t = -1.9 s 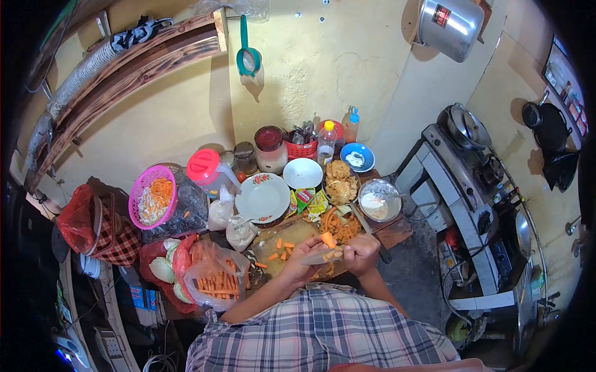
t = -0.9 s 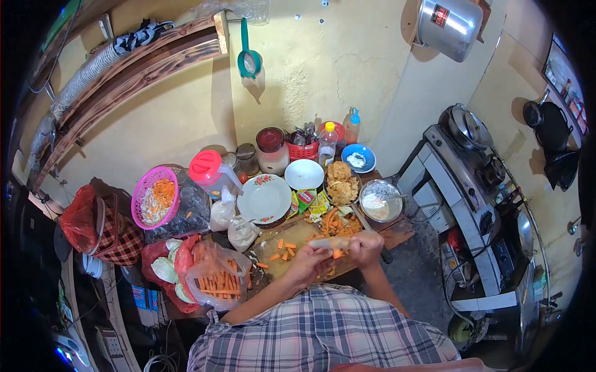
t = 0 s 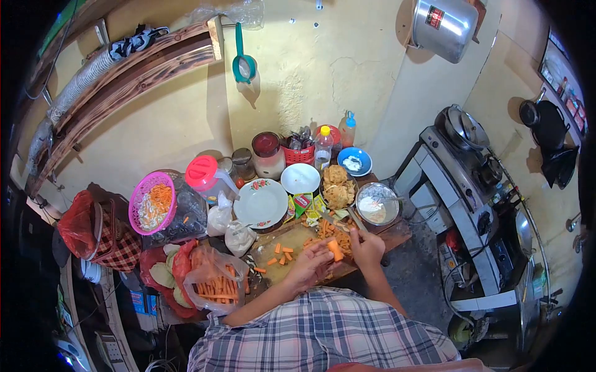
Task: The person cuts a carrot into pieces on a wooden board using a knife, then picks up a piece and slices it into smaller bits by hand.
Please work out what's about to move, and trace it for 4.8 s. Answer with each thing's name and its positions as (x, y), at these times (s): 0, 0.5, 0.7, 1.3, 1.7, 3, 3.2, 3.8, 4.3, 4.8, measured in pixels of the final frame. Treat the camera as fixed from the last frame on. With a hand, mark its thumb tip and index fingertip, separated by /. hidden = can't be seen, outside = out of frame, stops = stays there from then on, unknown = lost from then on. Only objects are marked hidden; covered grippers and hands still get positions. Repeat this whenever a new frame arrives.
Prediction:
kitchen knife with a broad steel blade: (355, 223) (333, 253) (329, 253) (315, 261) (320, 254) (355, 221) (365, 223) (371, 218) (375, 221) (376, 226)
short thick carrot piece: (335, 249) (320, 242) (320, 242) (312, 246) (321, 243) hidden hidden (343, 215) (359, 210) (363, 214)
left hand: (331, 254)/(335, 245) (314, 242)/(318, 233) (314, 243)/(320, 238) (305, 248)/(312, 243) (315, 247)/(319, 239) (370, 253)/(372, 246) (363, 248)/(361, 243) (351, 217)/(350, 212) (357, 212)/(357, 207) (358, 216)/(360, 210)
right hand: (354, 230)/(358, 234) (353, 245)/(358, 250) (350, 245)/(359, 251) (338, 250)/(348, 255) (343, 245)/(353, 251) (377, 230)/(378, 232) (384, 229)/(385, 230) (389, 214)/(391, 221) (393, 207)/(397, 213) (395, 209)/(402, 215)

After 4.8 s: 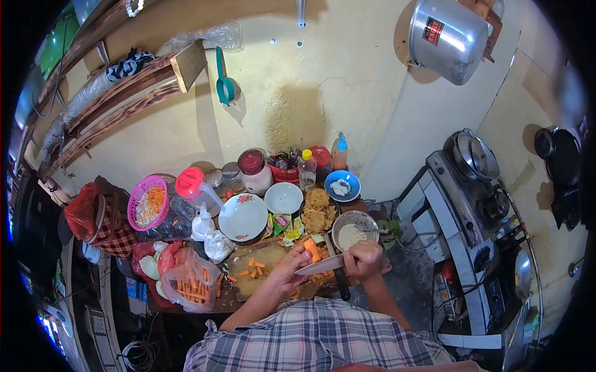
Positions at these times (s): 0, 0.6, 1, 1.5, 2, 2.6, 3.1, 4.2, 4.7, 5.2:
kitchen knife with a broad steel blade: (323, 265) (338, 263) (325, 268) (296, 265) (277, 276) (284, 261) (280, 258) (269, 272) stops
short thick carrot piece: (312, 250) (325, 251) (318, 253) (285, 253) (267, 266) (275, 268) (278, 272) (256, 258) (256, 259) (272, 276)
left hand: (304, 253)/(312, 245) (322, 251)/(326, 246) (313, 255)/(321, 252) (277, 255)/(285, 252) (261, 267)/(270, 267) (269, 264)/(277, 260) (272, 269)/(283, 267) (249, 258)/(257, 251) (251, 260)/(258, 253) (261, 272)/(269, 264)
right hand: (347, 252)/(355, 258) (361, 250)/(366, 256) (346, 254)/(352, 259) (317, 254)/(325, 262) (293, 265)/(302, 272) (299, 254)/(306, 264) (297, 253)/(303, 263) (290, 262)/(300, 270) stops

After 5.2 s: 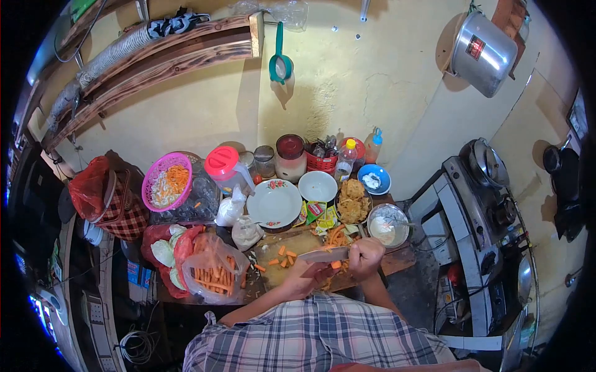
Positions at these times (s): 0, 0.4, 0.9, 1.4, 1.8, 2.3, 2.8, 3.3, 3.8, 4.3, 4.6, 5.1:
kitchen knife with a broad steel blade: (325, 255) (329, 259) (328, 256) (324, 262) (330, 255) (324, 256) (327, 247) (331, 247) (341, 259) (337, 239) (356, 235) (377, 250)
short thick carrot piece: (334, 261) (319, 245) (325, 248) (324, 247) (323, 245) (329, 246) (326, 247) (333, 254) (335, 249) (347, 269) (348, 269) (335, 250)
left hand: (323, 257)/(329, 249) (313, 246)/(319, 240) (319, 253)/(326, 247) (317, 249)/(323, 244) (317, 249)/(323, 243) (322, 251)/(328, 246) (319, 245)/(323, 242) (324, 250)/(329, 247) (329, 253)/(334, 247) (344, 269)/(346, 263) (346, 272)/(352, 241) (342, 262)/(347, 233)
right hand: (354, 245)/(360, 255) (354, 247)/(360, 256) (353, 245)/(359, 254) (349, 247)/(356, 257) (353, 244)/(359, 254) (352, 242)/(354, 251) (352, 237)/(355, 245) (354, 239)/(356, 248) (363, 251)/(366, 261) (361, 240)/(360, 250) (369, 248)/(372, 252) (388, 268)/(391, 269)

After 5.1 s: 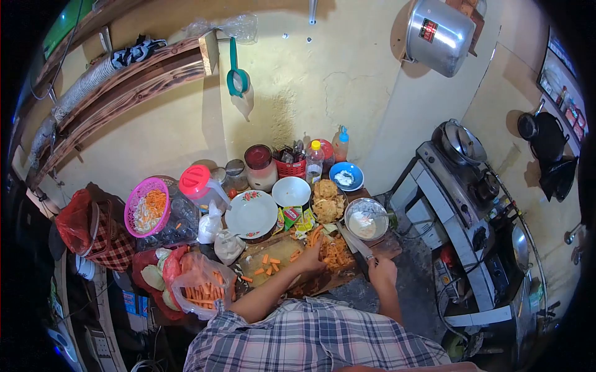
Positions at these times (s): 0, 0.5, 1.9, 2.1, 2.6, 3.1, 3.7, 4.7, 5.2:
kitchen knife with a broad steel blade: (356, 244) (342, 234) (291, 252) (293, 249) (296, 251) (333, 231) (344, 236) (331, 230) (349, 246)
short thick carrot piece: (312, 250) (297, 233) (285, 238) (281, 237) (303, 245) (316, 251) hidden (286, 223) (323, 241)
left hand: (325, 261)/(325, 232) (294, 233)/(297, 222) (278, 243)/(284, 229) (276, 242)/(283, 229) (295, 247)/(301, 234) (313, 256)/(313, 235) (333, 272)/(352, 239) (289, 229)/(278, 211) (328, 250)/(325, 226)
right hand: (371, 259)/(374, 261) (344, 242)/(346, 251) (314, 237)/(325, 242) (315, 234)/(325, 237) (320, 235)/(328, 239) (356, 224)/(361, 233) (363, 239)/(369, 244) (349, 230)/(356, 238) (362, 254)/(370, 256)

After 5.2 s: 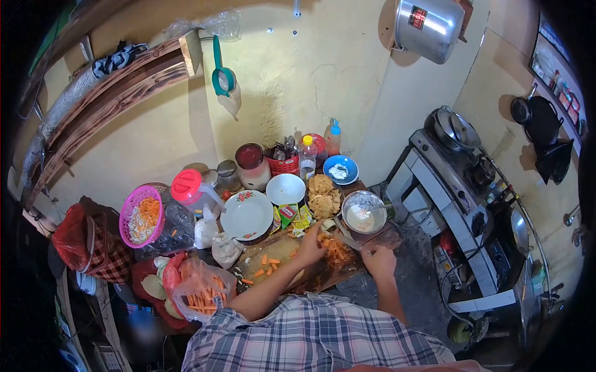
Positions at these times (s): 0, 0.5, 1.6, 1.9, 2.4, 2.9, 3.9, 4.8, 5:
kitchen knife with a broad steel blade: (349, 242) (346, 228) (304, 254) (308, 250) (318, 233) (317, 255) (309, 270) (306, 271) (322, 267)
short thick carrot piece: (321, 238) (311, 220) (303, 237) (304, 237) (311, 248) (313, 248) (268, 272) stops
left hand: (327, 247)/(323, 222) (305, 222)/(309, 211) (296, 243)/(301, 225) (297, 241)/(301, 226) (306, 250)/(308, 233) (309, 253)/(311, 239) (273, 272)/(265, 269) stops
right hand: (362, 249)/(371, 251) (361, 230)/(361, 239) (329, 237)/(343, 241) (331, 235)/(343, 240) (340, 225)/(350, 232) (337, 243)/(349, 248) (320, 280)/(323, 276) (318, 284)/(323, 282) (320, 272)/(326, 269)

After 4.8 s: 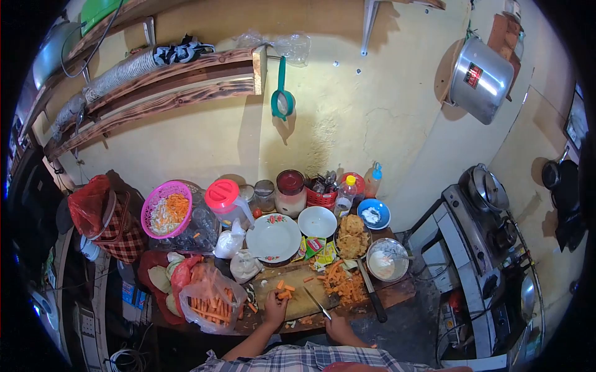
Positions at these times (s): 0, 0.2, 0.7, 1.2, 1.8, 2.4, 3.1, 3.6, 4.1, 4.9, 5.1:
kitchen knife with a broad steel blade: (319, 304) (335, 304) (337, 281) (327, 282) (289, 294) (336, 290) (368, 291) (371, 288) (369, 294) (373, 295) (376, 293)
short thick carrot piece: (283, 296) (284, 293) (292, 294) (273, 290) (259, 282) (312, 269) (363, 280) (358, 281) (362, 280) (373, 288) (372, 285)
left hand: (288, 298)/(281, 293) (289, 294)/(282, 291) (297, 297)/(292, 291) (276, 292)/(272, 287) (260, 286)/(258, 279) (306, 266)/(311, 252) (358, 282)/(365, 270) (354, 281)/(359, 269) (357, 279)/(362, 270) (367, 290)/(372, 279) (365, 287)/(370, 276)
right hand: (327, 319)/(331, 317) (333, 308)/(338, 307) (338, 301)/(342, 297) (335, 302)/(338, 301) (302, 305)/(305, 304) (354, 293)/(352, 305) (390, 291)/(394, 296) (392, 287)/(396, 295) (391, 290)/(396, 297) (395, 291)/(401, 297) (396, 289)/(403, 296)

